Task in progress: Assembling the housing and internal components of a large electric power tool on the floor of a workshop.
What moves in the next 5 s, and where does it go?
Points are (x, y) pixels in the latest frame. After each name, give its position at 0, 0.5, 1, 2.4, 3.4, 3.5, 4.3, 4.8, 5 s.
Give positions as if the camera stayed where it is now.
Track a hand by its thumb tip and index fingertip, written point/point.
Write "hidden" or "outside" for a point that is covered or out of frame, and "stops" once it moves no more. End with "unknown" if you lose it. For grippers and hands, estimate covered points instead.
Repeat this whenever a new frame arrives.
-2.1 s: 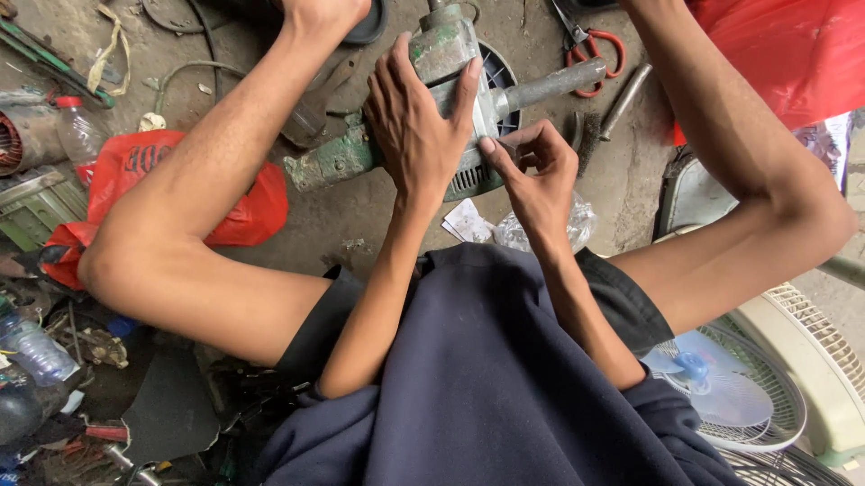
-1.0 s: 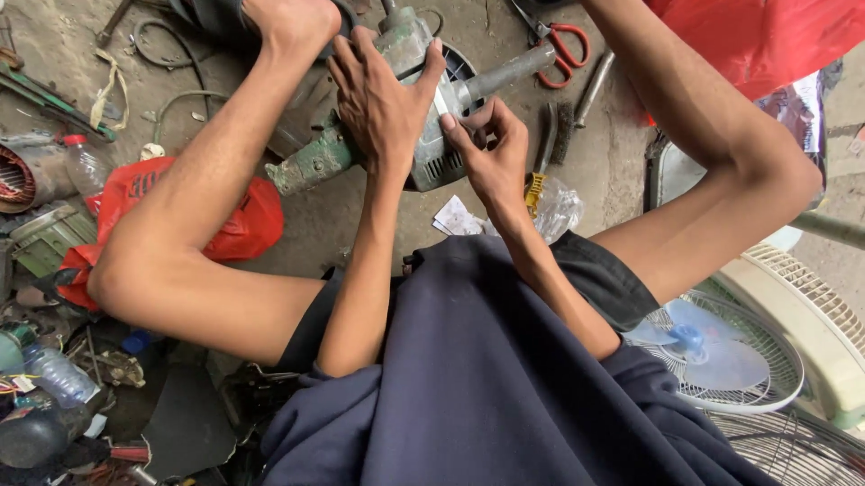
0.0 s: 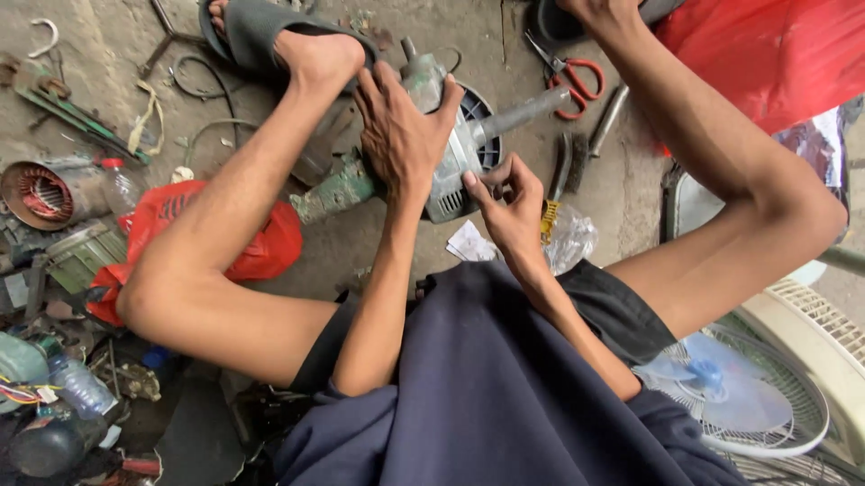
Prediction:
small piece of sandpaper: (474, 177) (472, 166) (464, 156) (470, 158) (473, 165) (467, 150) (460, 144) (472, 167) (469, 168)
left hand: (450, 70)/(387, 62) (450, 67)/(381, 53) (448, 75)/(385, 65) (451, 74)/(388, 63) (448, 65)/(382, 52) (450, 67)/(388, 59) (453, 80)/(404, 78) (454, 72)/(401, 72) (453, 70)/(397, 64)
right hand: (466, 170)/(488, 182) (465, 168)/(488, 182) (458, 159)/(481, 174) (465, 161)/(487, 177) (463, 162)/(489, 180) (462, 152)/(487, 170) (453, 148)/(475, 161) (463, 163)/(488, 180) (462, 170)/(485, 187)

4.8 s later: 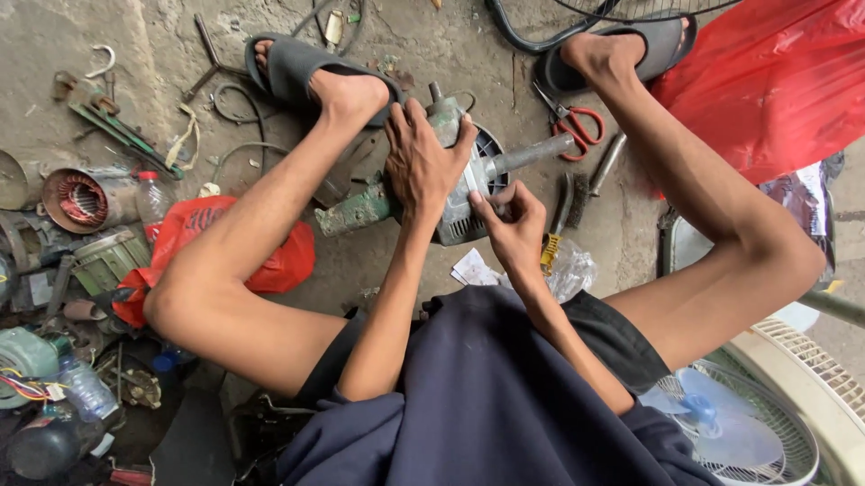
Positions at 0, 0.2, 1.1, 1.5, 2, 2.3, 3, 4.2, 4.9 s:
small piece of sandpaper: (480, 196) (477, 196) (469, 181) (478, 196) (473, 176) (475, 186) (476, 183) (466, 160) (467, 160)
left hand: (467, 112)/(419, 109) (466, 110)/(416, 103) (460, 109)/(410, 100) (462, 116)/(408, 100) (463, 115)/(411, 104) (463, 112)/(414, 103) (464, 116)/(406, 96) (459, 118)/(405, 103) (461, 111)/(403, 88)
right hand: (472, 191)/(494, 208) (470, 198)/(491, 214) (467, 187)/(489, 202) (471, 200)/(492, 216) (469, 179)/(490, 197) (470, 187)/(490, 204) (468, 180)/(492, 198) (461, 167)/(485, 184) (462, 158)/(484, 176)

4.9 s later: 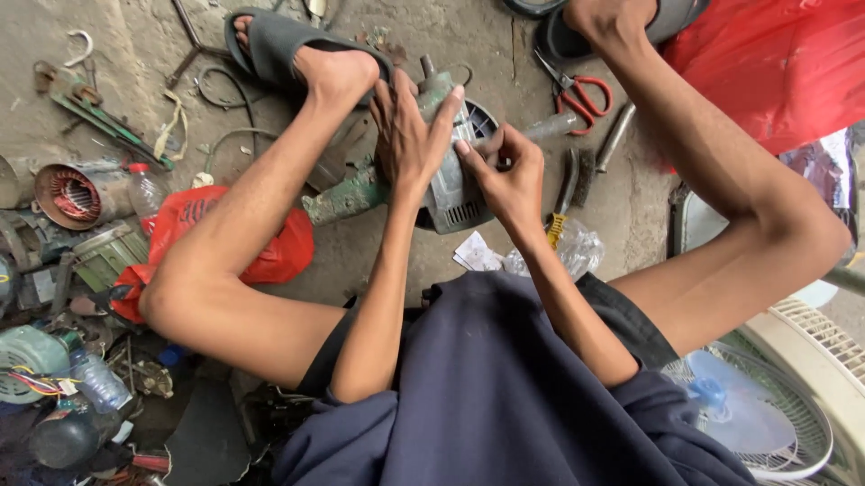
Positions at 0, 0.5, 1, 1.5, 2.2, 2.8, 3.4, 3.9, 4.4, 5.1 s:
small piece of sandpaper: (466, 144) (464, 135) (469, 157) (465, 134) (473, 166) (467, 171) (472, 182) (494, 155) (578, 172) (549, 178)
left hand: (460, 91)/(399, 69) (462, 102)/(407, 80) (468, 102)/(409, 76) (464, 100)/(405, 68) (462, 94)/(409, 70) (462, 100)/(414, 75) (465, 103)/(416, 80) (459, 100)/(402, 72) (459, 92)/(418, 99) (396, 155)/(358, 167)
right hand: (462, 143)/(485, 161) (460, 141)/(483, 156) (465, 156)/(487, 171) (461, 143)/(486, 158) (467, 171)/(493, 190) (464, 177)/(489, 192) (465, 184)/(490, 202) (492, 157)/(512, 171) (580, 172)/(591, 181) (548, 175)/(560, 179)

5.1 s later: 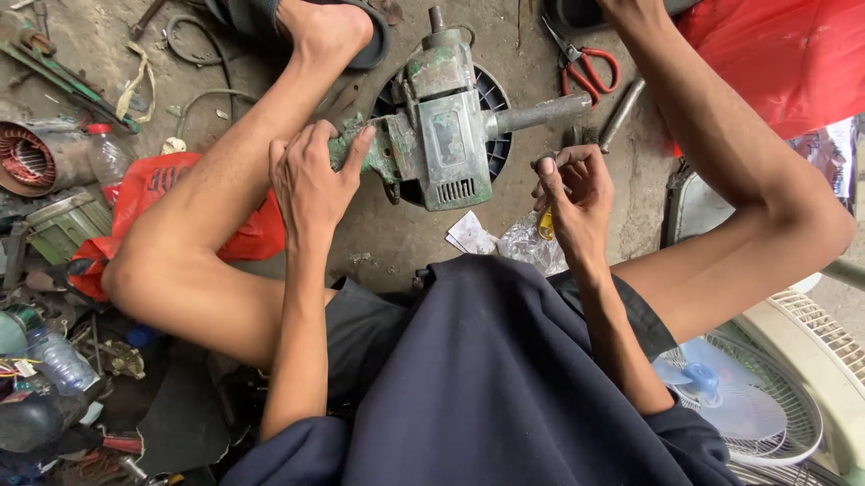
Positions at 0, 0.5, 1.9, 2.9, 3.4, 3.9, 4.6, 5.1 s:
small piece of sandpaper: (545, 161) (538, 165) (440, 119) (432, 106) (448, 121) (459, 167) (486, 152) (529, 141)
left hand: (379, 129)/(336, 141) (399, 198)/(340, 143) (418, 194)/(366, 117) (426, 193)/(354, 121) (426, 187)/(355, 105) (419, 189)/(357, 114) (420, 194)/(356, 119) (418, 197)/(357, 122)
right hand: (544, 158)/(556, 163) (535, 164)/(544, 160) (429, 121)/(457, 132) (420, 105)/(453, 115) (435, 126)/(466, 140) (446, 160)/(480, 173) (463, 156)/(488, 168) (519, 140)/(534, 148)

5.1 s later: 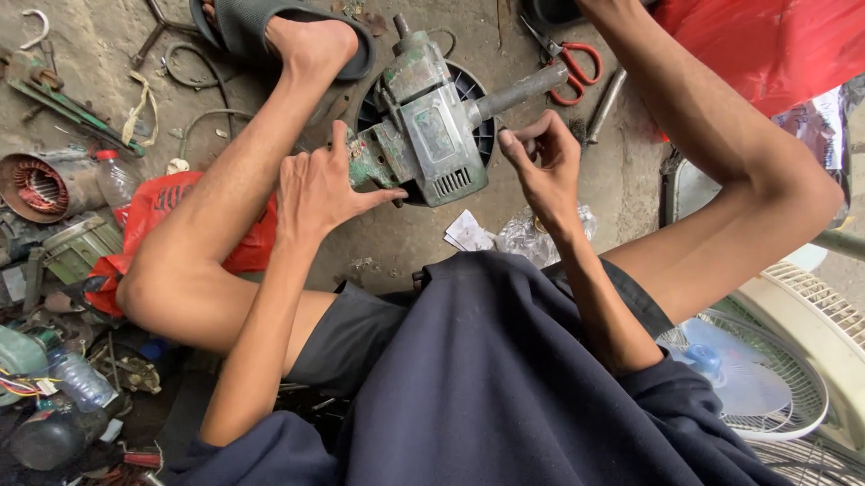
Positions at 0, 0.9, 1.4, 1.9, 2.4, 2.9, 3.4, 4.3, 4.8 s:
green and grey electric drill: (428, 127) (425, 104) (424, 115) (427, 118) (429, 125) stops
small piece of sandpaper: (508, 135) (497, 141) (450, 131) (460, 136) (452, 122) (436, 86) (453, 128) (434, 85) (444, 106)
left hand: (403, 199)/(337, 128) (425, 68)/(363, 54) (422, 62)/(386, 54) (436, 48)/(388, 55) (442, 48)/(400, 57) (439, 45)/(397, 56) (436, 41)/(396, 55) (433, 50)/(401, 66) (435, 45)/(402, 60)
right hand: (498, 135)/(514, 141) (488, 150)/(497, 134) (443, 137)/(466, 148) (451, 131)/(479, 147) (443, 116)/(471, 131) (436, 95)/(462, 105) (446, 122)/(473, 138) (431, 94)/(459, 104) (438, 100)/(470, 112)

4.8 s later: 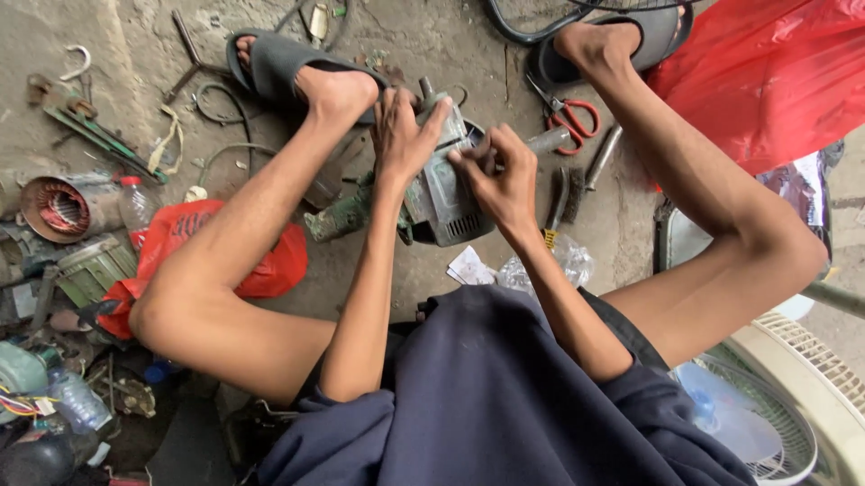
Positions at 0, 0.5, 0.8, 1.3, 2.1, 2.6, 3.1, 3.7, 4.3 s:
small piece of sandpaper: (458, 154) (456, 161) (456, 166) (456, 147) (468, 150) (459, 147) (482, 152) (493, 150) (462, 154)
right hand: (452, 148)/(482, 160) (448, 157)/(480, 165) (446, 160)/(477, 171) (446, 148)/(478, 160) (465, 159)/(474, 150) (458, 153)/(465, 146) (482, 158)/(488, 144) (488, 158)/(495, 148) (457, 154)/(473, 164)

